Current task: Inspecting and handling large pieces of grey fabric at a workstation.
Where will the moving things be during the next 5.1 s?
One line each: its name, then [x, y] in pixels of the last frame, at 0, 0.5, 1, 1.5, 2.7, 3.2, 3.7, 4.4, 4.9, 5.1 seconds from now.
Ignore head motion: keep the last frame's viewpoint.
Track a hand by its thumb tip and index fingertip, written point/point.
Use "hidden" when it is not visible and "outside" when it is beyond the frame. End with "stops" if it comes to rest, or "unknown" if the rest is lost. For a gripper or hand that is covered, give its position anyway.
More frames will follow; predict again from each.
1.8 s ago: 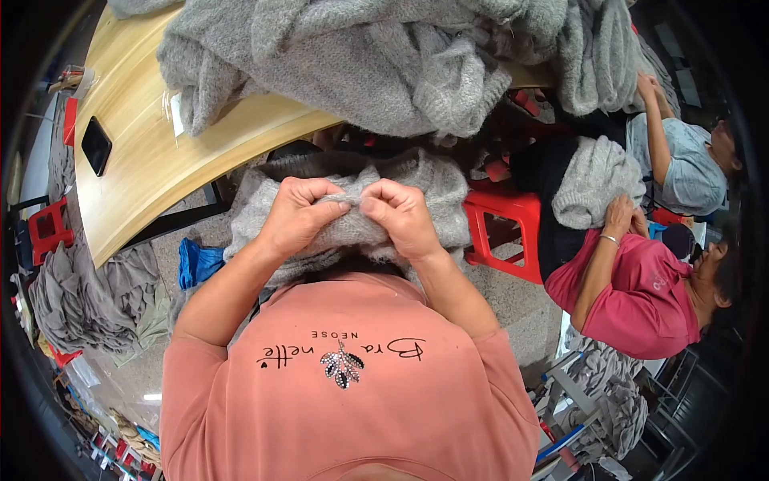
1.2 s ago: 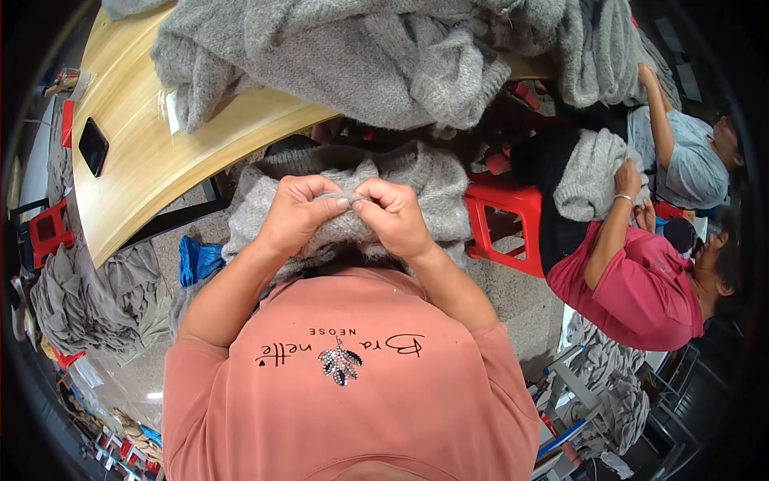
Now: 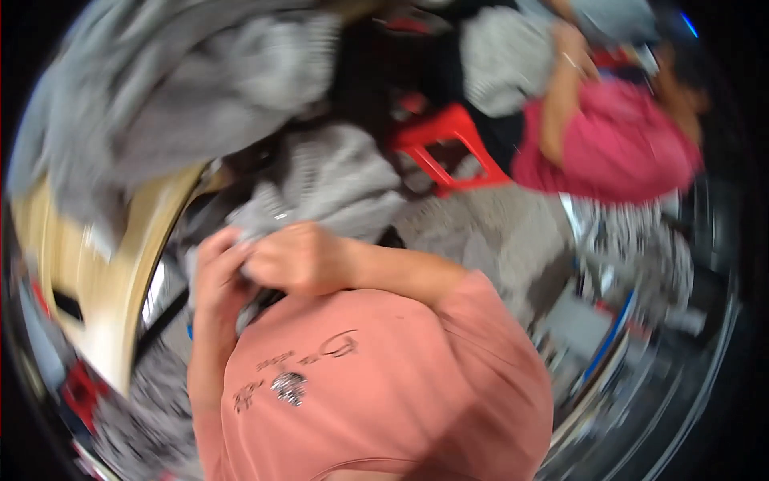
grey knit sweater: [310, 204] [330, 194] [310, 200] [271, 221] [187, 302] outside outside [363, 467] hidden hidden
grey knit sweater: hidden hidden hidden hidden hidden hidden hidden hidden [121, 57] [137, 10]
left hand: [246, 241]/[252, 241] [221, 236]/[226, 231] [234, 256]/[241, 245] [233, 259]/[234, 255] [140, 360]/[128, 364] outside outside outside [149, 240]/[106, 217] [147, 54]/[130, 14]
right hand: [272, 275]/[267, 268] [243, 251]/[238, 242] [265, 247]/[257, 239] [259, 254]/[259, 251] [304, 146]/[297, 138] [271, 174]/[275, 171] [266, 162]/[269, 161] [264, 168]/[263, 168] [327, 218]/[320, 212] [331, 220]/[326, 213]

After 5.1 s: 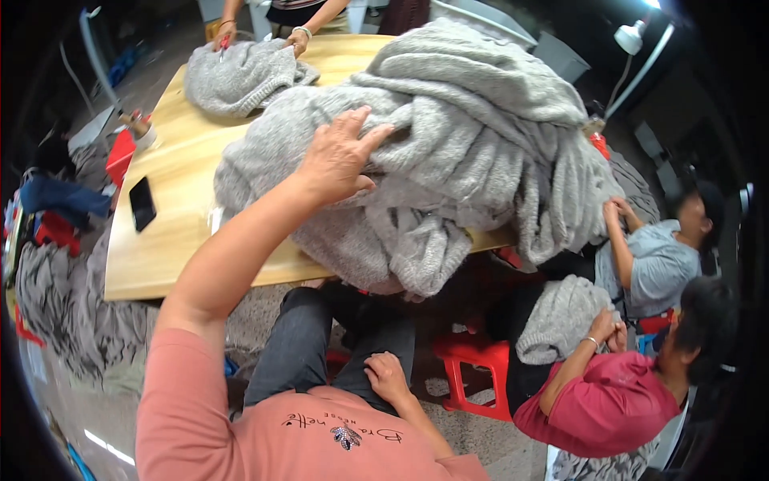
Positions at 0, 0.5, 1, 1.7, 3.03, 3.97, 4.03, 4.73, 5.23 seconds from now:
grey knit sweater: [390, 138] [272, 176] [399, 226] [451, 166] [315, 335] [253, 310] [266, 308] [327, 352] [320, 347]
heap of grey knit sweaters: [481, 120] [481, 120] [481, 120] [559, 148] [476, 191] stops
left hand: [367, 169]/[383, 131] [79, 172]/[64, 103] [312, 316]/[330, 283] [381, 23]/[392, 19] [282, 358]/[290, 347] unknown
right hand: [368, 370]/[369, 363] [357, 360]/[359, 352] [365, 316]/[381, 290] [376, 353]/[378, 341] [400, 321]/[408, 308] [506, 364]/[504, 361] [500, 360]/[496, 354] [397, 351]/[408, 334] [402, 339]/[405, 319]

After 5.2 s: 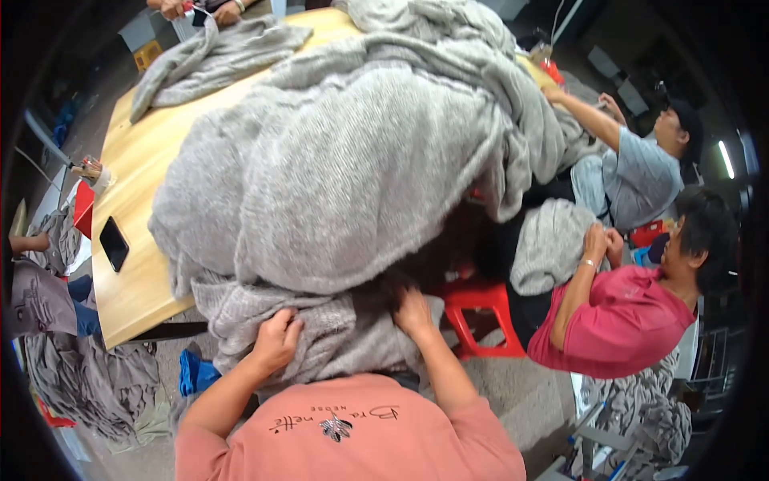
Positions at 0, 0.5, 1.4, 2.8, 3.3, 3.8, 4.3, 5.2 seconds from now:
grey knit sweater: [318, 331] [329, 274] [278, 289] [274, 284] [267, 287] [271, 285] [265, 283] [278, 283]
heap of grey knit sweaters: [354, 168] [358, 103] [326, 169] stops
left hand: [299, 321]/[298, 315] [310, 160]/[311, 152] [334, 343]/[336, 337] [340, 325]/[338, 324] [333, 328]/[335, 325] [323, 327]/[322, 323] [313, 328]/[311, 317] [304, 328]/[306, 325]
right hand: [396, 302]/[394, 281] [397, 298]/[394, 286] [351, 342]/[345, 333] [350, 333]/[342, 327] [345, 329]/[334, 325] [348, 322]/[337, 312] [336, 313]/[328, 303] [324, 324]/[322, 322]

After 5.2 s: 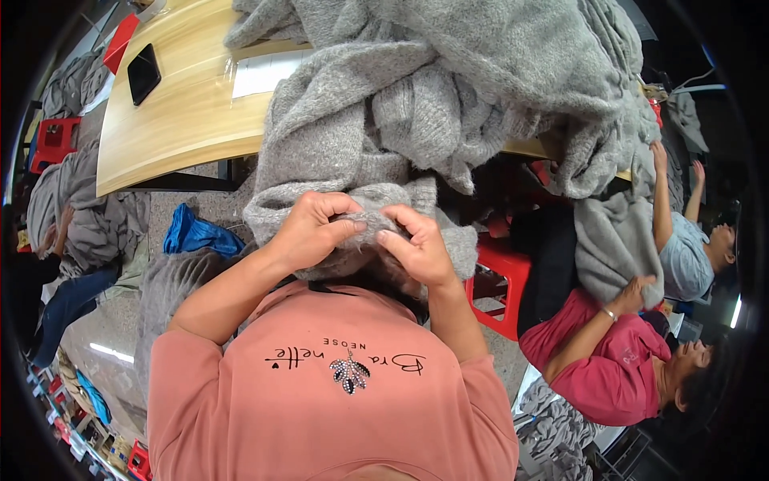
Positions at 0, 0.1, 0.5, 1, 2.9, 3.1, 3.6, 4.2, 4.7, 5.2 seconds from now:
grey knit sweater: [348, 162] [352, 163] [352, 167] [368, 171] [371, 164] [369, 164] [366, 165] [366, 164] [365, 160] [367, 167]
left hand: [362, 227]/[364, 224] [366, 233]/[367, 233] [372, 231]/[371, 234] [367, 189]/[369, 192] [391, 238]/[393, 236] [383, 234]/[387, 230] [372, 231]/[377, 230] [375, 232]/[380, 235] [367, 221]/[377, 216] [368, 236]/[374, 226]
right hand: [384, 230]/[382, 227] [382, 232]/[380, 228] [387, 231]/[383, 227] [421, 263]/[422, 243] [410, 245]/[409, 234] [407, 244]/[407, 230] [393, 244]/[388, 233] [398, 248]/[396, 241] [429, 229]/[425, 215] [396, 239]/[395, 226]

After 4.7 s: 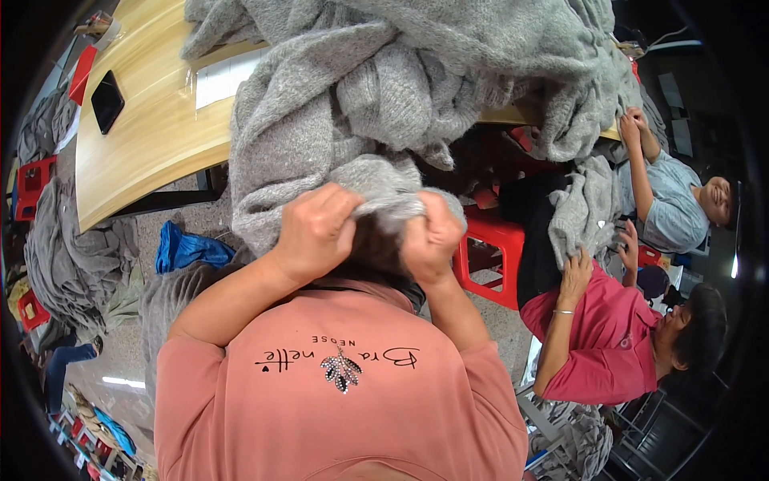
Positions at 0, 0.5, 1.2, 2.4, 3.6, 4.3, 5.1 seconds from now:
left hand: [346, 213]/[356, 206] [350, 227]/[354, 216] [360, 230]/[354, 231] [318, 155]/[322, 154] [388, 232]/[385, 240] [367, 229]/[376, 219] [368, 229]/[376, 226]
right hand: [412, 211]/[406, 198] [379, 227]/[376, 214] [370, 219]/[370, 216] [432, 240]/[445, 228] [402, 249]/[401, 246] [395, 232]/[388, 218] [390, 226]/[389, 218]

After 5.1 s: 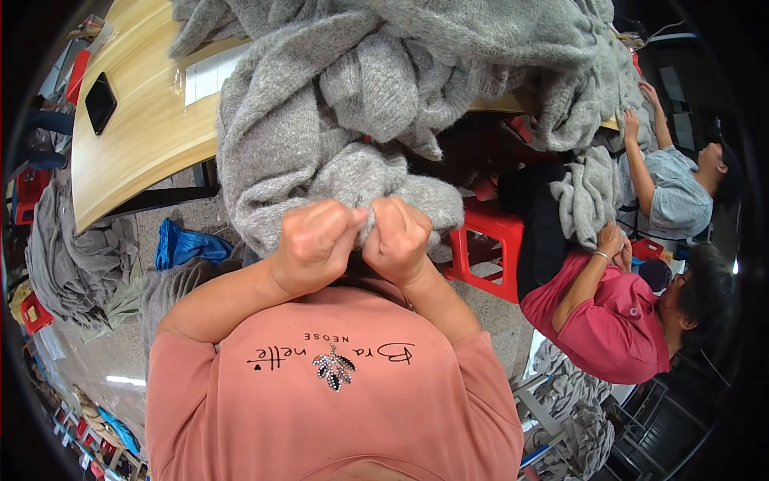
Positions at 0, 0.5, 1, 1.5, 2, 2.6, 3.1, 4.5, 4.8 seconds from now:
grey knit sweater: [327, 144] [328, 161] [328, 153] [334, 150] [337, 145] [340, 157] [333, 150] [326, 146] [325, 146]
left hand: [353, 223]/[361, 220] [241, 166]/[248, 141] [286, 189]/[285, 167] [367, 236]/[366, 238] [336, 174]/[338, 177] [335, 205]/[345, 198] [370, 231]/[372, 230] [345, 212]/[349, 206] [345, 217]/[349, 210]
right hand: [378, 219]/[376, 211] [428, 214]/[422, 199] [366, 211]/[363, 199] [381, 218]/[382, 213] [412, 232]/[414, 208] [472, 226]/[472, 205] [385, 251]/[380, 244] [380, 227]/[366, 212] [373, 228]/[366, 216]

